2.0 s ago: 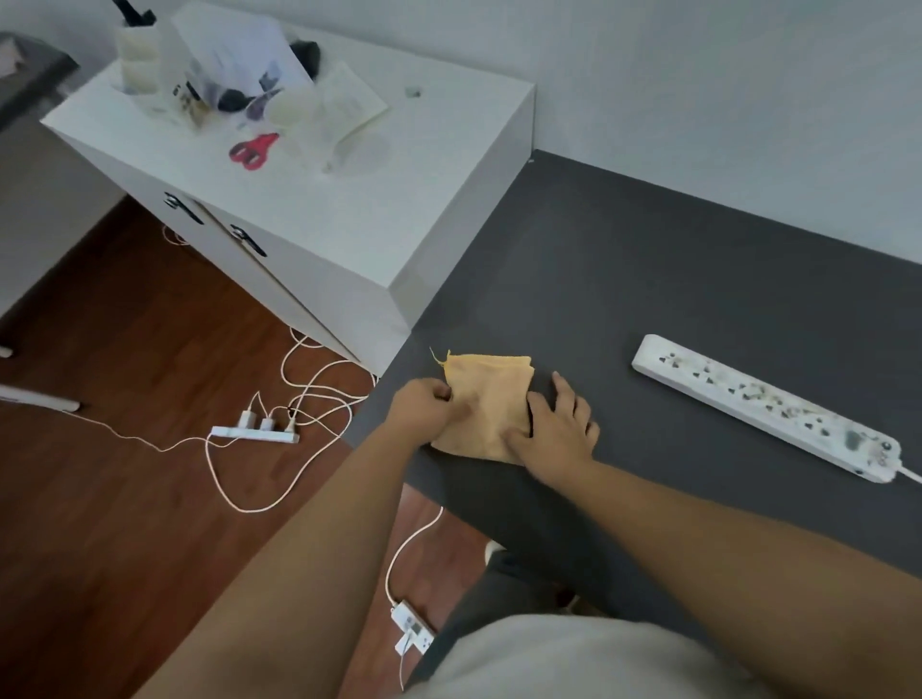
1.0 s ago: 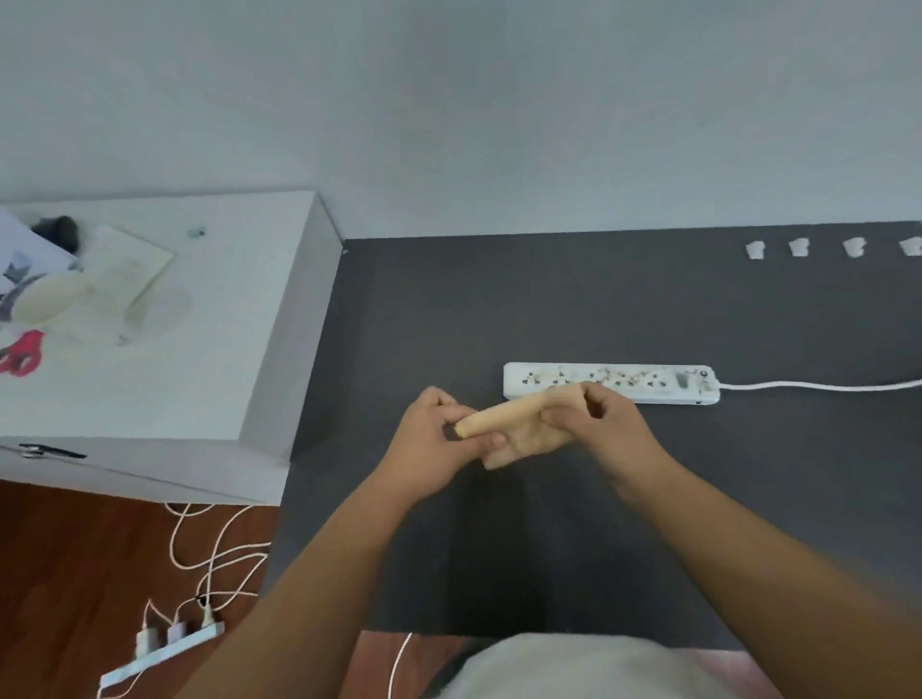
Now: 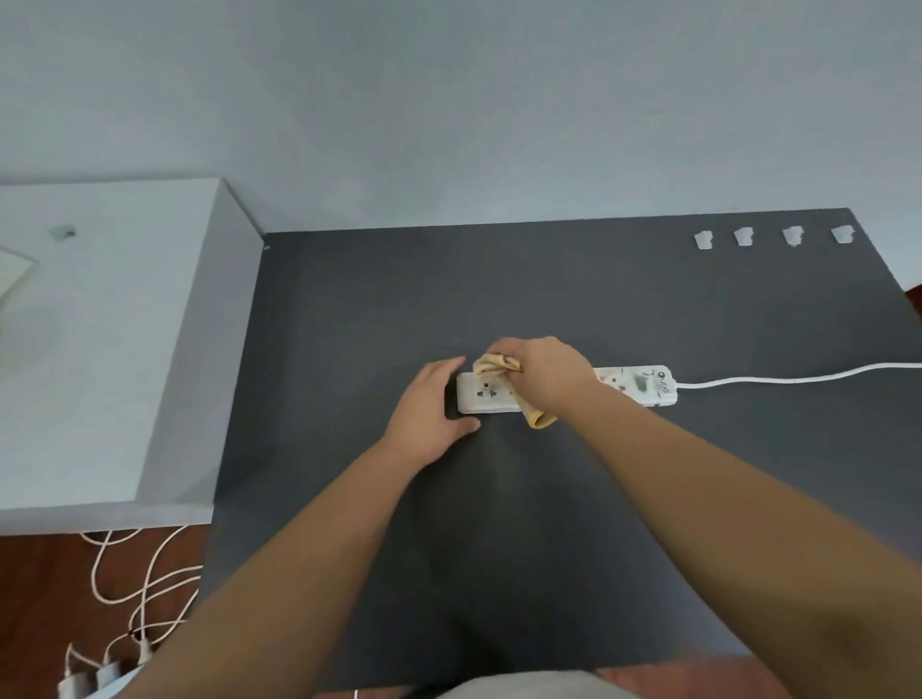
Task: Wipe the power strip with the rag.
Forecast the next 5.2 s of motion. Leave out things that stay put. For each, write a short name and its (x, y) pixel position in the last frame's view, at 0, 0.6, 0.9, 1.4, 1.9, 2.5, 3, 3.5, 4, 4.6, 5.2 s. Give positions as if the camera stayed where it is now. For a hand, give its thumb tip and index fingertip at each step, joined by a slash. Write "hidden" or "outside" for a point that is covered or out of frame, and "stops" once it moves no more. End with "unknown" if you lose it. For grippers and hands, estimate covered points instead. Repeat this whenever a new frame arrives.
yellow rag: (513, 386) (494, 402) (530, 388) (549, 422) (542, 404) (490, 418) (582, 390) (601, 397) (578, 412) (610, 432) (628, 420)
left hand: (478, 424)/(461, 360) (481, 419)/(449, 335) (479, 422)/(457, 344) (478, 417)/(472, 366) (479, 418)/(472, 366) (484, 416)/(435, 325) (483, 416)/(463, 332) (521, 409)/(516, 339) (524, 411)/(516, 334) (520, 408)/(516, 345) (517, 404)/(522, 362)
right hand: (513, 365)/(487, 358) (491, 387)/(464, 385) (535, 370)/(507, 360) (556, 409)/(525, 395) (545, 386)/(517, 367) (496, 402)/(467, 407) (590, 376)/(558, 357) (607, 386)/(576, 364) (578, 395)/(547, 388) (615, 419)/(579, 404) (635, 410)/(599, 394)

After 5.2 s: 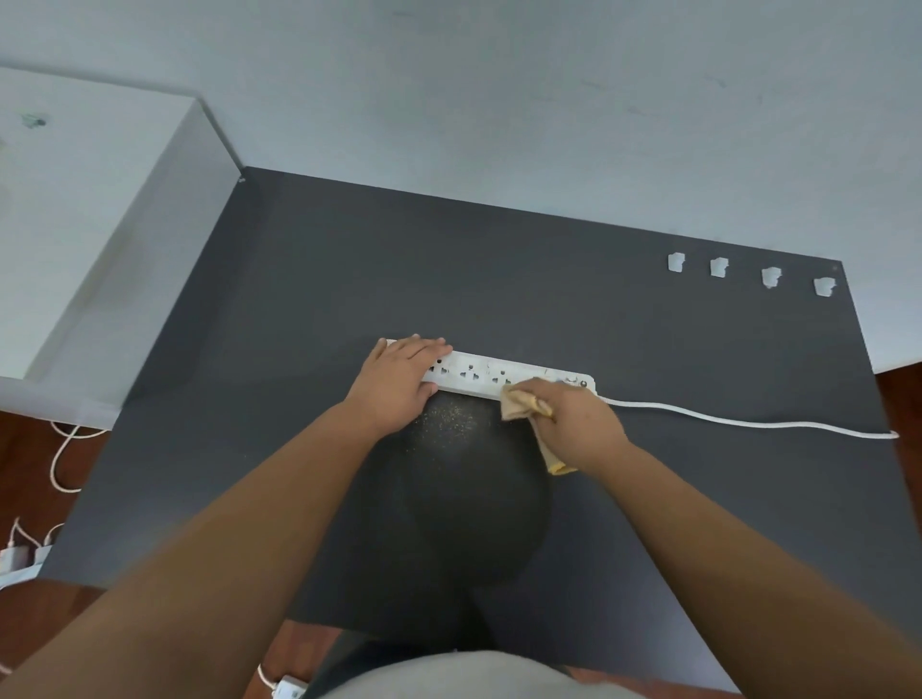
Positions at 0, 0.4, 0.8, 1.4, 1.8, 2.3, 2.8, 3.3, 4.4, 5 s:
yellow rag: (532, 418) (506, 404) (500, 417) (451, 419) (456, 409) (520, 411) (580, 439) (590, 419) (628, 419) (615, 442)
left hand: (431, 379)/(448, 340) (432, 383)/(446, 343) (431, 385)/(447, 344) (413, 380)/(447, 344) (405, 384)/(449, 344) (436, 391)/(451, 341) (511, 395)/(529, 354) (512, 392)/(524, 340) (511, 394)/(526, 352) (511, 395)/(526, 353)
right hand: (541, 410)/(512, 387) (522, 404)/(496, 378) (521, 421)/(491, 393) (468, 421)/(445, 393) (474, 414)/(451, 384) (532, 409)/(510, 380) (592, 420)/(562, 407) (601, 401)/(567, 391) (637, 399)/(600, 381) (617, 419)/(596, 417)

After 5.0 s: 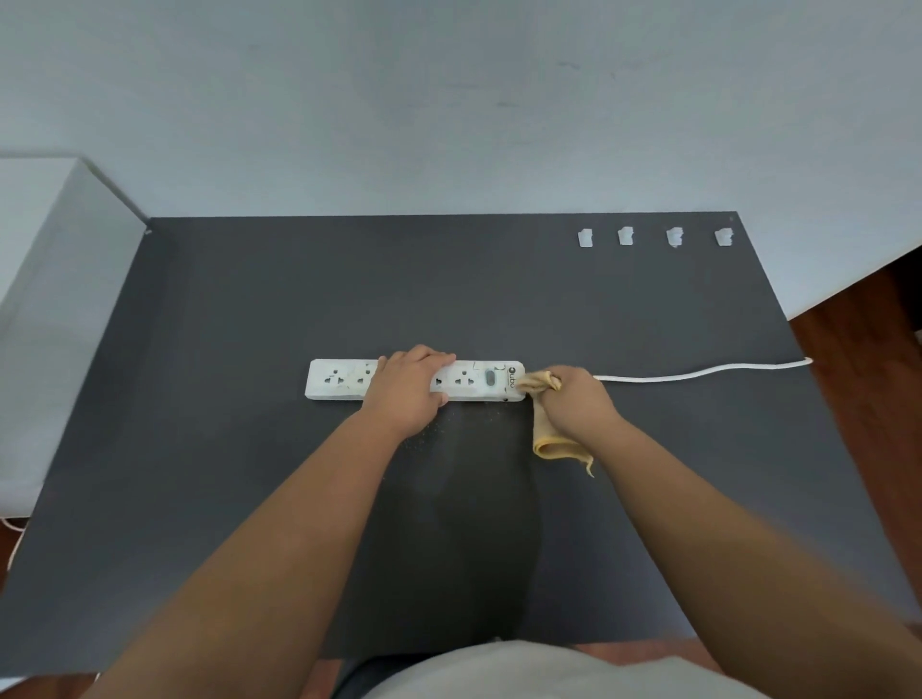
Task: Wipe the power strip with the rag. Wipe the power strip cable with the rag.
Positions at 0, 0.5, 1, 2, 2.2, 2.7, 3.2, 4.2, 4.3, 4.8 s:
yellow rag: (547, 418) (546, 429) (535, 409) (549, 401) (647, 399) (678, 395) (680, 391) (751, 384) (757, 385) (812, 377)
left hand: (444, 392)/(452, 349) (444, 392)/(452, 349) (443, 391)/(451, 349) (521, 390)/(536, 368) (516, 394)/(534, 368) (513, 394)/(532, 371) (594, 368)/(598, 364) (655, 363)/(650, 358) (655, 362)/(649, 358) (647, 365)/(650, 365)
right hand: (546, 395)/(526, 397) (552, 404)/(519, 403) (543, 387)/(516, 369) (553, 390)/(538, 380) (657, 394)/(642, 381) (685, 387)/(663, 369) (687, 379)/(668, 365) (772, 374)/(753, 355) (770, 373)/(752, 355) (834, 365)/(818, 344)

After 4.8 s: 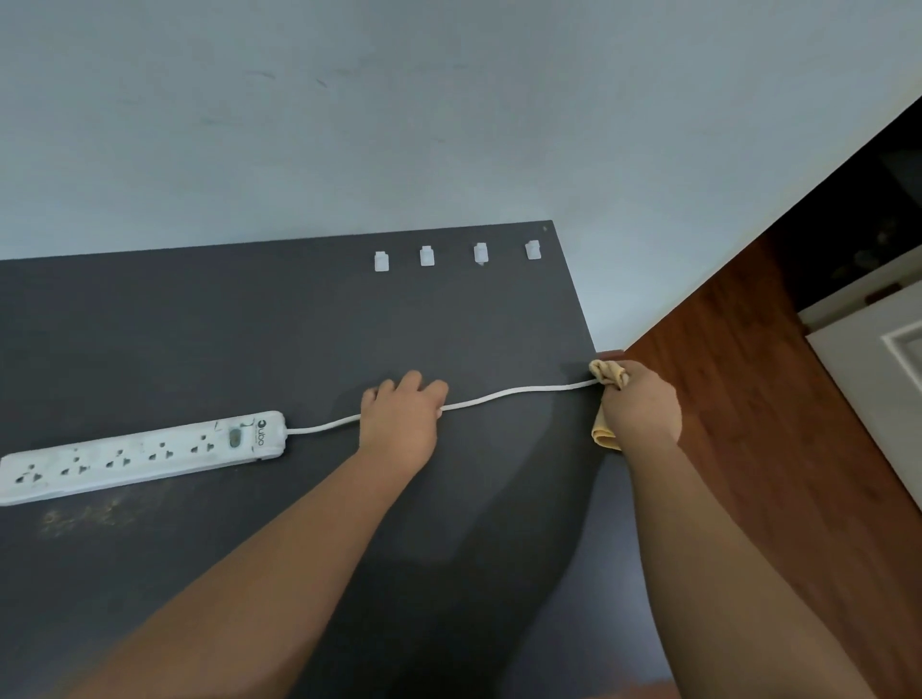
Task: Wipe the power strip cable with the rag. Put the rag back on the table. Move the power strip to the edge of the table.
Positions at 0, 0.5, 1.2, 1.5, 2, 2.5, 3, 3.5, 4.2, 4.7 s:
yellow rag: (606, 399) (452, 428) (331, 454) (362, 480) (335, 552) (177, 510) outside outside outside outside
white power strip cable: (461, 405) (461, 405) (461, 405) (461, 405) (461, 405) (461, 405) (461, 405) (461, 405) (461, 405) (487, 406)
left hand: (427, 404)/(432, 404) (423, 420)/(426, 394) (222, 476)/(212, 414) (184, 475)/(184, 414) (75, 490)/(76, 427) (17, 527)/(37, 501) outside outside outside (46, 489)/(44, 421)
right hand: (622, 387)/(613, 363) (453, 418)/(442, 400) (292, 450)/(294, 429) (301, 477)/(288, 455) (241, 533)/(276, 537) (91, 469)/(81, 482) outside outside (58, 530)/(75, 517) (264, 461)/(283, 414)

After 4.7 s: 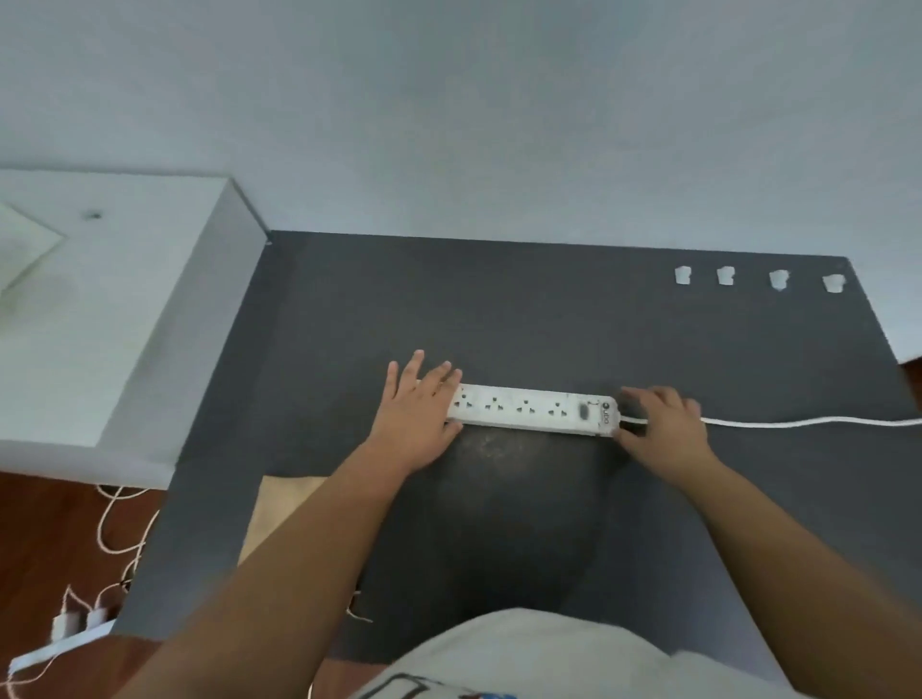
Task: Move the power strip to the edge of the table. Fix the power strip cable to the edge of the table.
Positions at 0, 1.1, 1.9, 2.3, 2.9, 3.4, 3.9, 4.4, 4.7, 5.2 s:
white six-socket power strip: (514, 408) (526, 265) (511, 254) (518, 252) (509, 255) stops
white power strip cable: (778, 425) (773, 342) (750, 329) (743, 326) (703, 326) (691, 330) (687, 335) (692, 324) (692, 322) (688, 314)
left hand: (463, 417)/(458, 365) (473, 277)/(472, 237) (498, 262)/(506, 254) (619, 272)/(629, 262) (693, 268)/(688, 255) (697, 275)/(694, 279) (689, 268)/(691, 276) (692, 259)/(700, 254) (705, 274)/(707, 264) (738, 261)/(735, 265)
right hand: (613, 432)/(620, 396) (632, 258)/(633, 262) (609, 252)/(610, 256) (716, 274)/(725, 262) (732, 296)/(727, 296) (727, 293)/(720, 292) (725, 302)/(721, 301) (736, 290)/(728, 286) (736, 287)/(739, 279) (765, 282)/(762, 277)

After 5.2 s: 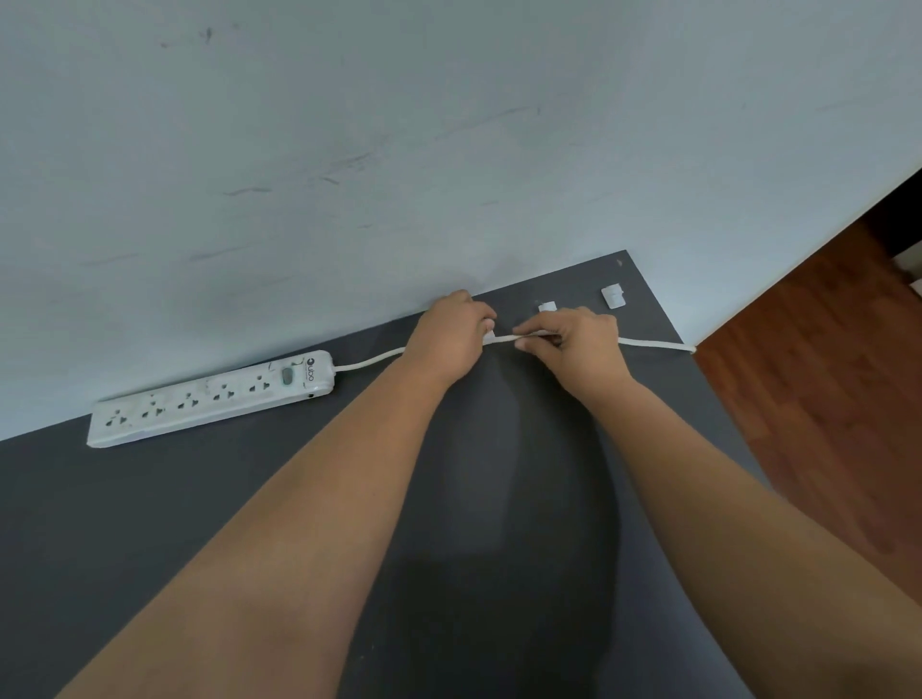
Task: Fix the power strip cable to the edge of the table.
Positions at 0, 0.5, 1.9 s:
left hand: (485, 314)/(492, 312) (504, 330)/(505, 305) (615, 297)/(608, 284)
right hand: (519, 337)/(515, 330) (540, 334)/(554, 305) (651, 331)/(654, 317)

